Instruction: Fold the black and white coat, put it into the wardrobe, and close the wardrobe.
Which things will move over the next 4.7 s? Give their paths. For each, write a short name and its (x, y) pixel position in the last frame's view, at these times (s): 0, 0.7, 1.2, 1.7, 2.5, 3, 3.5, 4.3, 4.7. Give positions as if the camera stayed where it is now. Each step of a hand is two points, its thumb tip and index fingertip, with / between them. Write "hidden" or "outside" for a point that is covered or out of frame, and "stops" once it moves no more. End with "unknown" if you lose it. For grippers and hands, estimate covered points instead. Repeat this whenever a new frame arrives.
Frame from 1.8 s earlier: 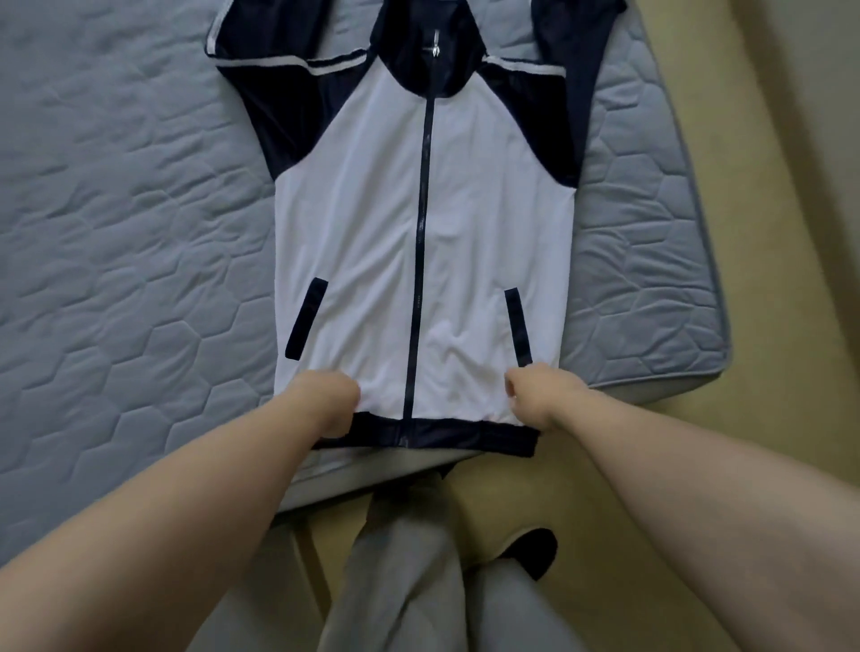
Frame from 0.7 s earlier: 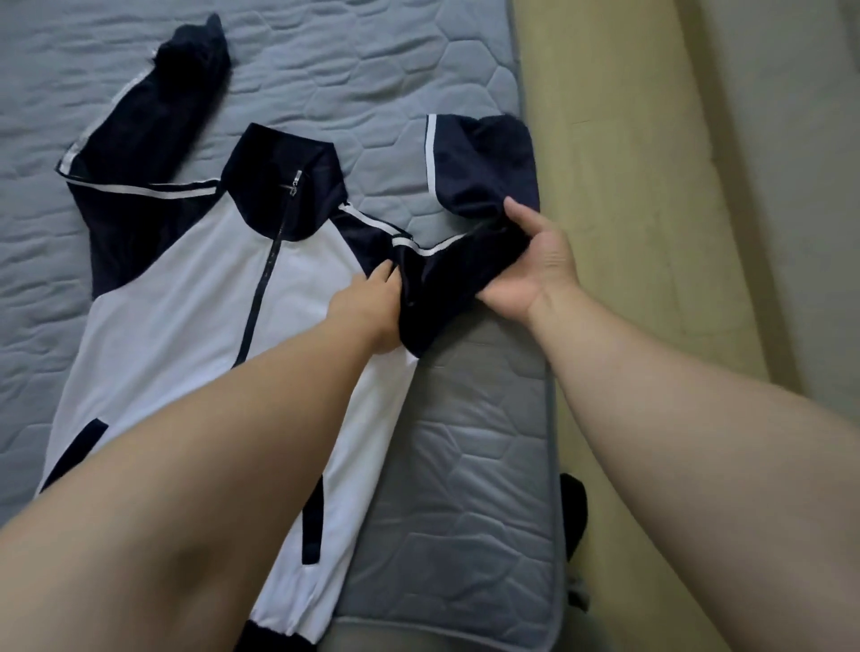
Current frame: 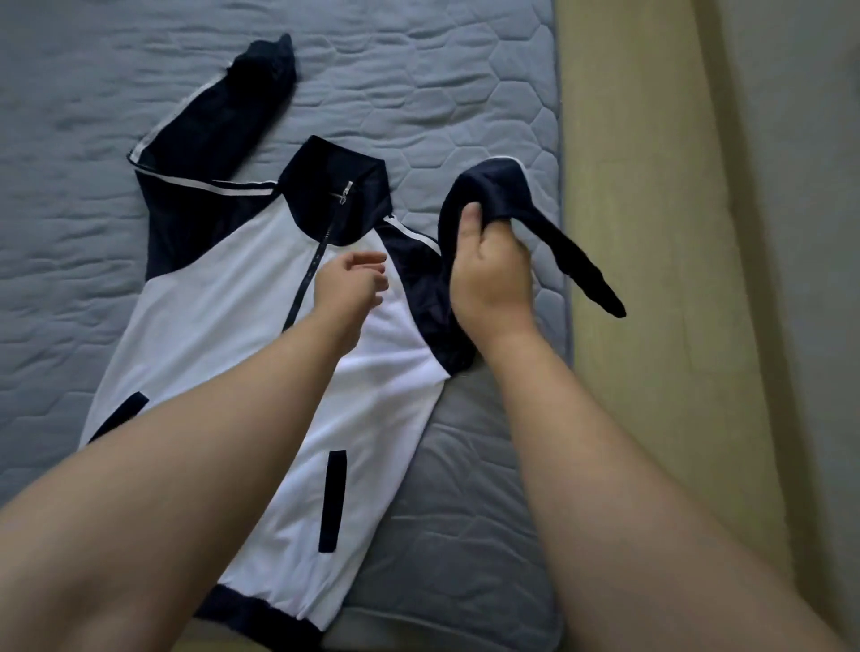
black and white zip jacket: (269, 343) (256, 343) (245, 383) (240, 382) (188, 386) (222, 355) (240, 358) (248, 371) (259, 390)
left hand: (380, 282)/(385, 260) (230, 387)/(204, 350) (206, 409)/(179, 373) (123, 458)/(137, 439) (94, 388)/(102, 364) (183, 311)/(183, 313) (189, 301)/(189, 303) (195, 369)/(189, 363) (216, 568)/(225, 534)
right hand: (476, 212)/(466, 227) (259, 419)/(240, 384) (215, 490)/(223, 481) (235, 450)/(227, 431) (158, 265)/(176, 246) (172, 225)/(167, 220) (189, 194)/(250, 187) (258, 327)/(246, 313) (232, 366)/(269, 334)

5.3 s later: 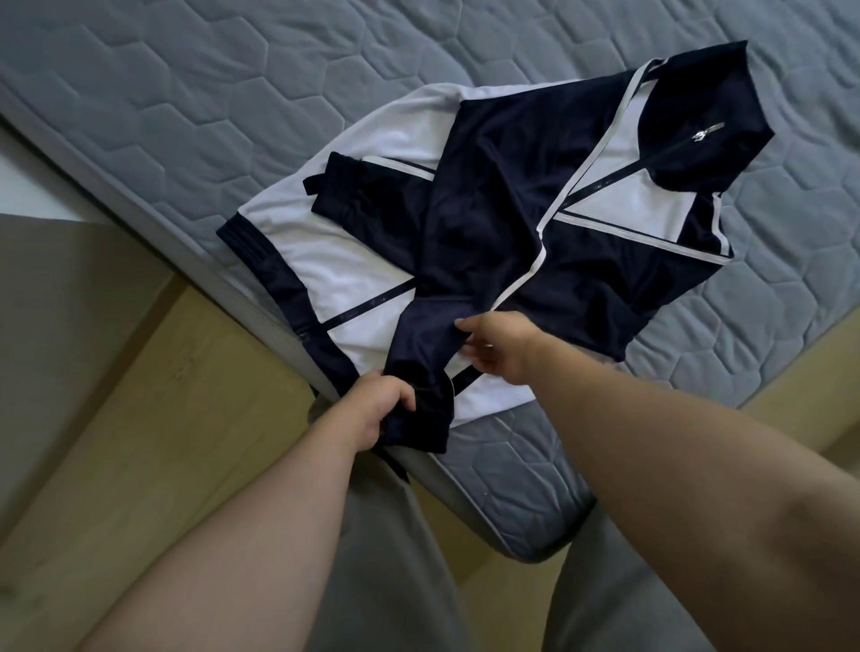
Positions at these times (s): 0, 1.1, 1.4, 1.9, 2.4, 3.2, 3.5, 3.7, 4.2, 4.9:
black and white zip jacket: (477, 255) (488, 254) (517, 248) (537, 237) (543, 227) (630, 179) (619, 181) (618, 196) (576, 199) (572, 197)
left hand: (409, 414)/(413, 394) (438, 267)/(418, 238) (596, 117)/(590, 90) (609, 63)/(605, 59) (623, 54)/(622, 57) outside outside (679, 126)/(697, 116) (479, 187)/(459, 147) (470, 200)/(446, 158)
right hand: (457, 328)/(463, 330) (538, 297)/(536, 315) (708, 248)/(746, 260) (705, 229)/(698, 244) (704, 230)/(693, 229) (840, 148)/(845, 150) (848, 158)/(857, 164) (822, 170)/(859, 170) (608, 236)/(617, 252) (639, 253)/(641, 267)

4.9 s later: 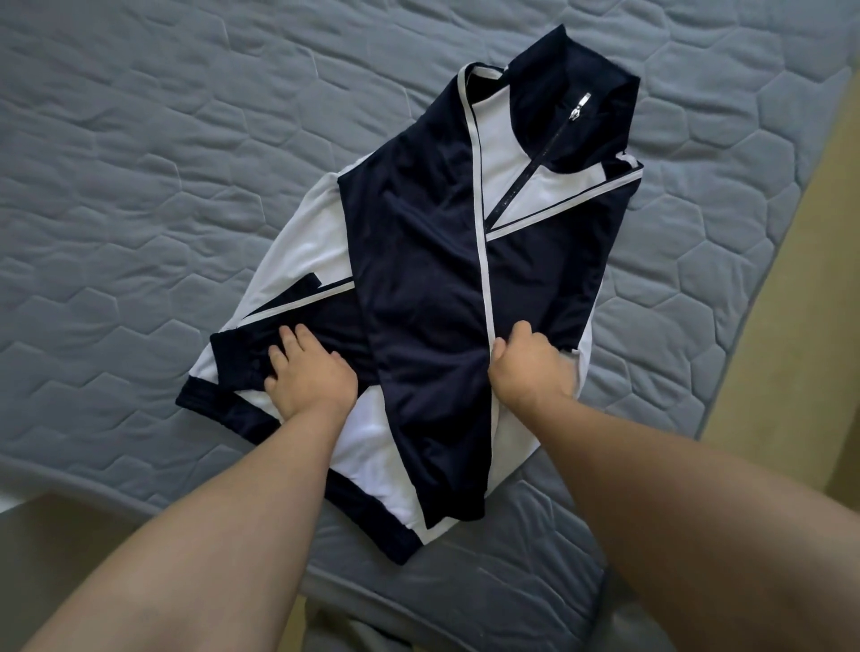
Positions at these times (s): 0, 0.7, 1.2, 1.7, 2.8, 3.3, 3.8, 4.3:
black and white zip jacket: (423, 309) (423, 304) (420, 302) (417, 303) (463, 286) (367, 369) (367, 374) (403, 367)
left hand: (331, 353)/(296, 325) (353, 389)/(311, 357) (398, 371)/(382, 310) (380, 375)/(370, 319) (451, 83)/(467, 73) (269, 363)/(283, 351) (288, 312)/(297, 281) (361, 239)/(375, 222)
right hand: (505, 336)/(515, 347) (585, 342)/(615, 340) (470, 402)/(476, 396) (462, 386)/(470, 397) (574, 215)/(590, 229) (388, 448)/(396, 442) (459, 353)/(464, 325) (509, 378)/(520, 361)

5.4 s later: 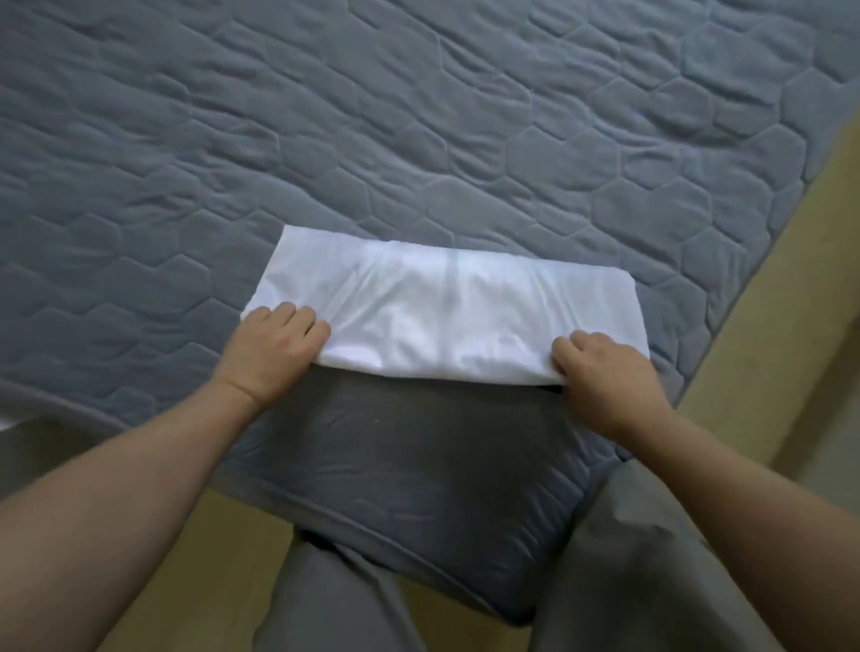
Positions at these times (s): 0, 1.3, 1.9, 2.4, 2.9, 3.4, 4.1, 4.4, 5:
black and white zip jacket: (446, 312) (444, 316) (436, 231) (447, 233) (445, 230) (444, 247) (445, 259) (446, 282) (460, 334)
left hand: (295, 330)/(302, 337) (293, 284)/(305, 277) (305, 346)/(319, 305) (364, 253)/(341, 201) (381, 267)/(327, 162) (371, 264)/(353, 184) (357, 286)/(345, 193) (388, 407)/(404, 383) (380, 270)/(361, 255)
right hand: (575, 380)/(571, 366) (577, 289)/(572, 278) (584, 286)/(573, 264) (561, 224)/(575, 186) (518, 195)/(560, 104) (517, 227)/(501, 153) (533, 250)/(524, 153) (557, 343)/(536, 320) (548, 254)/(576, 231)

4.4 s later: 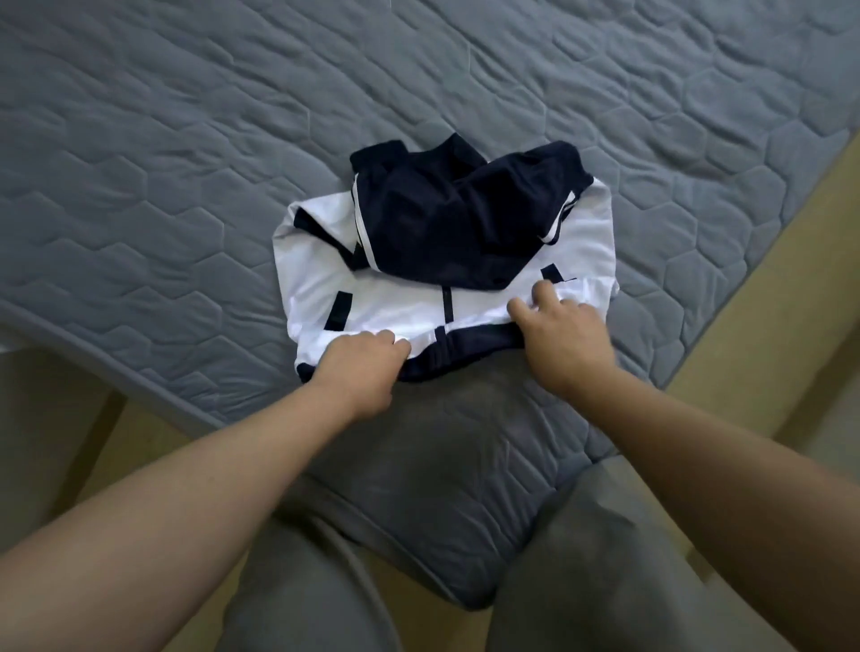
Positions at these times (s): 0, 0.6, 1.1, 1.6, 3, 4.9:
black and white zip jacket: (446, 266) (453, 316) (455, 311) (447, 330) (455, 338) (476, 365)
left hand: (376, 373)/(394, 354) (387, 243)/(371, 228) (415, 224)/(377, 197) (383, 438)/(398, 418) (375, 404)/(391, 398) (435, 358)/(448, 313)
right hand: (542, 334)/(525, 311) (544, 251)/(572, 235) (521, 213)/(545, 205) (534, 424)/(513, 396) (549, 394)/(523, 378) (560, 317)/(545, 288)

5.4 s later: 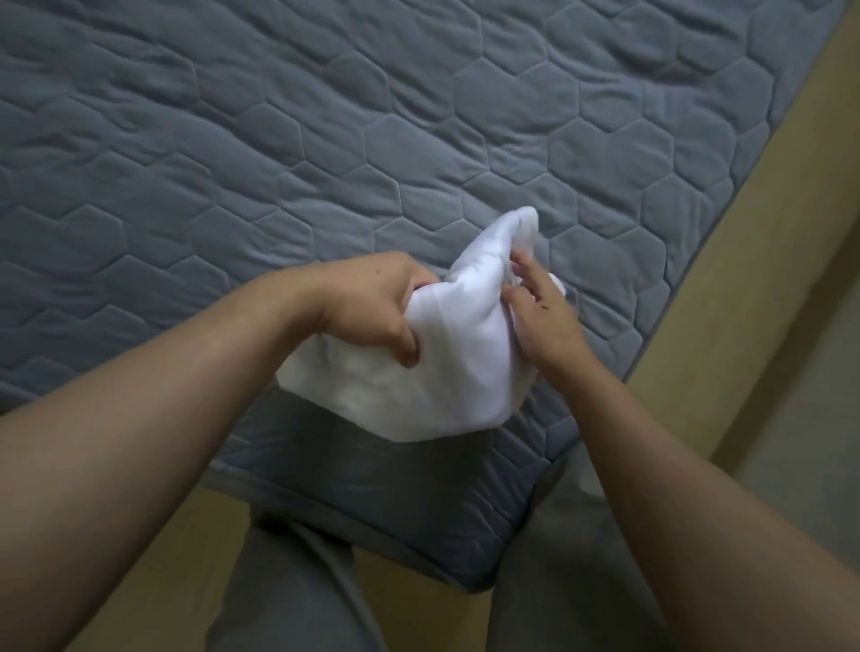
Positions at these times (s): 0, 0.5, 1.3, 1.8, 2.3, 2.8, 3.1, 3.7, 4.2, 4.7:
left hand: (414, 360)/(436, 328) (408, 375)/(403, 273) unknown
right hand: (506, 281)/(506, 253) (443, 297)/(438, 273) unknown

